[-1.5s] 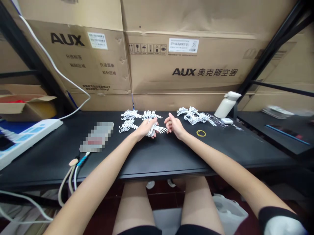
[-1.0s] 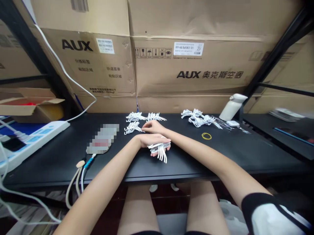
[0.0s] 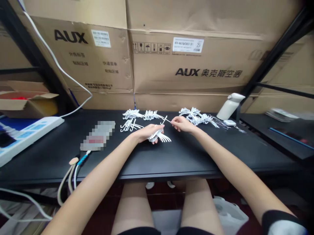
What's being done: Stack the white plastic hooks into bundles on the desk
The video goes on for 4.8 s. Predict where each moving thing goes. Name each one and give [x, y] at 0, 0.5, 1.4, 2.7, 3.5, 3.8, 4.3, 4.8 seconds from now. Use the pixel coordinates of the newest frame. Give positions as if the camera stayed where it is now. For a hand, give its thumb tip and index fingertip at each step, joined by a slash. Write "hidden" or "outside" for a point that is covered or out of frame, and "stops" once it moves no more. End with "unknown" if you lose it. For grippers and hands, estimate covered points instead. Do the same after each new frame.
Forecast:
bundle of white plastic hooks: [157, 136] [154, 125] [155, 127] [157, 129] [158, 129] [158, 129] [157, 129] [160, 135]
white plastic hook: [165, 120] [162, 120] [158, 126] hidden hidden hidden hidden hidden
left hand: [166, 125]/[163, 134] [158, 117]/[157, 123] [161, 118]/[159, 123] [162, 118]/[161, 124] [162, 118]/[162, 124] [162, 118]/[162, 124] [162, 119]/[161, 125] [167, 124]/[166, 132]
right hand: [169, 123]/[173, 125] [167, 124]/[169, 124] [164, 128]/[165, 129] [161, 127]/[168, 136] [162, 126]/[165, 137] [162, 128]/[165, 138] [161, 129]/[164, 138] [166, 118]/[168, 125]

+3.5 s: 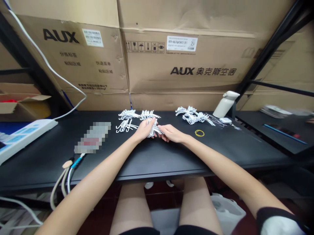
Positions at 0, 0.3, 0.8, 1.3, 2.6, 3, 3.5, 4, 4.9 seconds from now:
bundle of white plastic hooks: [154, 129] [154, 129] [153, 129] [156, 135] [153, 133] [149, 123] [151, 125] [151, 126] [153, 128]
white plastic hook: hidden hidden hidden hidden [164, 112] [159, 117] [154, 124] hidden hidden
left hand: [157, 118]/[158, 124] [157, 118]/[157, 124] [158, 119]/[157, 125] [163, 124]/[161, 132] [160, 122]/[157, 129] [152, 115]/[150, 121] [154, 117]/[152, 123] [155, 117]/[154, 122] [158, 119]/[157, 124]
right hand: [158, 127]/[160, 137] [157, 128]/[160, 138] [156, 129]/[159, 138] [162, 118]/[164, 125] [168, 117]/[170, 118] [164, 122]/[166, 123] [161, 127]/[162, 127] [160, 128]/[162, 129] [159, 128]/[163, 136]

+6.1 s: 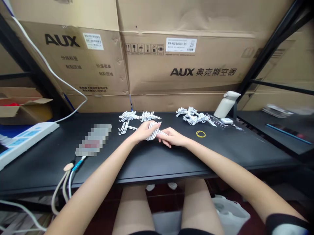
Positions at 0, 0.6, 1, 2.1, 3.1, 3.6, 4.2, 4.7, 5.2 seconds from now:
left hand: [161, 124]/[159, 130] [162, 125]/[162, 127] [161, 128]/[162, 127] [158, 136]/[162, 130] [157, 134]/[161, 128] [158, 130]/[161, 127] [157, 131]/[160, 125] [158, 137]/[161, 125] [158, 138]/[161, 126]
right hand: [157, 135]/[161, 143] [157, 133]/[157, 141] [158, 132]/[161, 140] [163, 135]/[165, 144] [163, 132]/[163, 143] [162, 128]/[163, 134] [161, 128]/[163, 132] [163, 134]/[161, 134] [166, 139]/[161, 126]

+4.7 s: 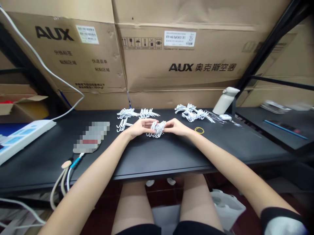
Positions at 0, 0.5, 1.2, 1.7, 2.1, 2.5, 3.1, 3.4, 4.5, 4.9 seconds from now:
left hand: [156, 134]/[159, 122] [156, 135]/[160, 123] [156, 134]/[160, 123] [157, 135]/[159, 125] [156, 139]/[159, 128] [153, 140]/[155, 132] [150, 140]/[153, 130] [150, 139]/[152, 131] [153, 141]/[154, 134] [154, 136]/[157, 130]
right hand: [161, 131]/[160, 131] [164, 135]/[159, 123] [160, 130]/[158, 125] [160, 130]/[158, 126] [160, 131]/[159, 125] [160, 131]/[158, 126] [160, 131]/[157, 126] [159, 131]/[157, 126] [163, 136]/[159, 125] [164, 134]/[160, 126]

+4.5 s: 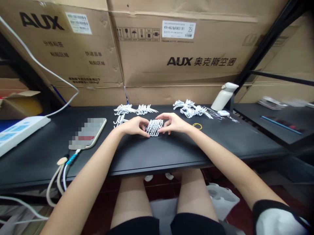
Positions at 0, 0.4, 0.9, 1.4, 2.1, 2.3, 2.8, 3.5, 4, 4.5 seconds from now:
bundle of white plastic hooks: [155, 127] [154, 127] [154, 128] [153, 128] [154, 128] [154, 128] [153, 128] [143, 136] [144, 131] [142, 124]
small bunch of white plastic hooks: hidden hidden hidden hidden [121, 120] [121, 120] [121, 120] [118, 121] [137, 115] [156, 118]
left hand: [150, 138]/[152, 130] [151, 133]/[154, 126] [153, 134]/[155, 128] [155, 135]/[158, 129] [160, 135]/[159, 129] [160, 135]/[158, 130] [160, 134]/[157, 131] [145, 142]/[154, 139] [148, 137]/[155, 134] [148, 123]/[152, 121]
right hand: [160, 132]/[156, 121] [161, 131]/[158, 122] [161, 132]/[158, 124] [161, 130]/[161, 129] [160, 133]/[161, 131] [159, 133]/[162, 131] [159, 131]/[162, 126] [129, 123]/[129, 123] [147, 122]/[147, 123] [163, 120]/[164, 122]

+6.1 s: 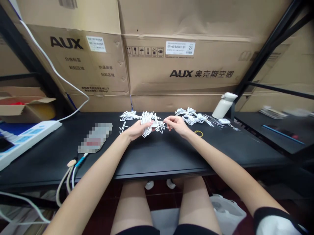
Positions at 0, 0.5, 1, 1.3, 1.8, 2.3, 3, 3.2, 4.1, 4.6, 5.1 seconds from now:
bundle of white plastic hooks: [148, 127] [148, 127] [150, 128] [150, 129] [152, 132] [149, 128] [149, 129] [150, 130] [152, 130] [153, 131] [152, 129]
small bunch of white plastic hooks: [161, 125] [161, 125] [159, 127] [159, 128] [160, 132] [162, 127] [169, 123] [167, 125] [160, 127] hidden hidden
left hand: [154, 123]/[156, 123] [156, 122]/[158, 122] [157, 125]/[158, 123] [157, 127]/[159, 125] [160, 132]/[162, 130] [155, 123]/[157, 123] [155, 126]/[157, 127] [156, 127]/[158, 128] [158, 128]/[160, 128] [160, 132]/[160, 131] [160, 127]/[161, 125]
right hand: [164, 120]/[164, 123] [164, 120]/[164, 123] [162, 125]/[163, 129] [162, 128]/[162, 131] [158, 127]/[155, 125] [167, 120]/[165, 119] [171, 126]/[172, 127] [170, 129]/[171, 129] [163, 129]/[162, 131] [161, 132]/[160, 135] [157, 137]/[157, 118]

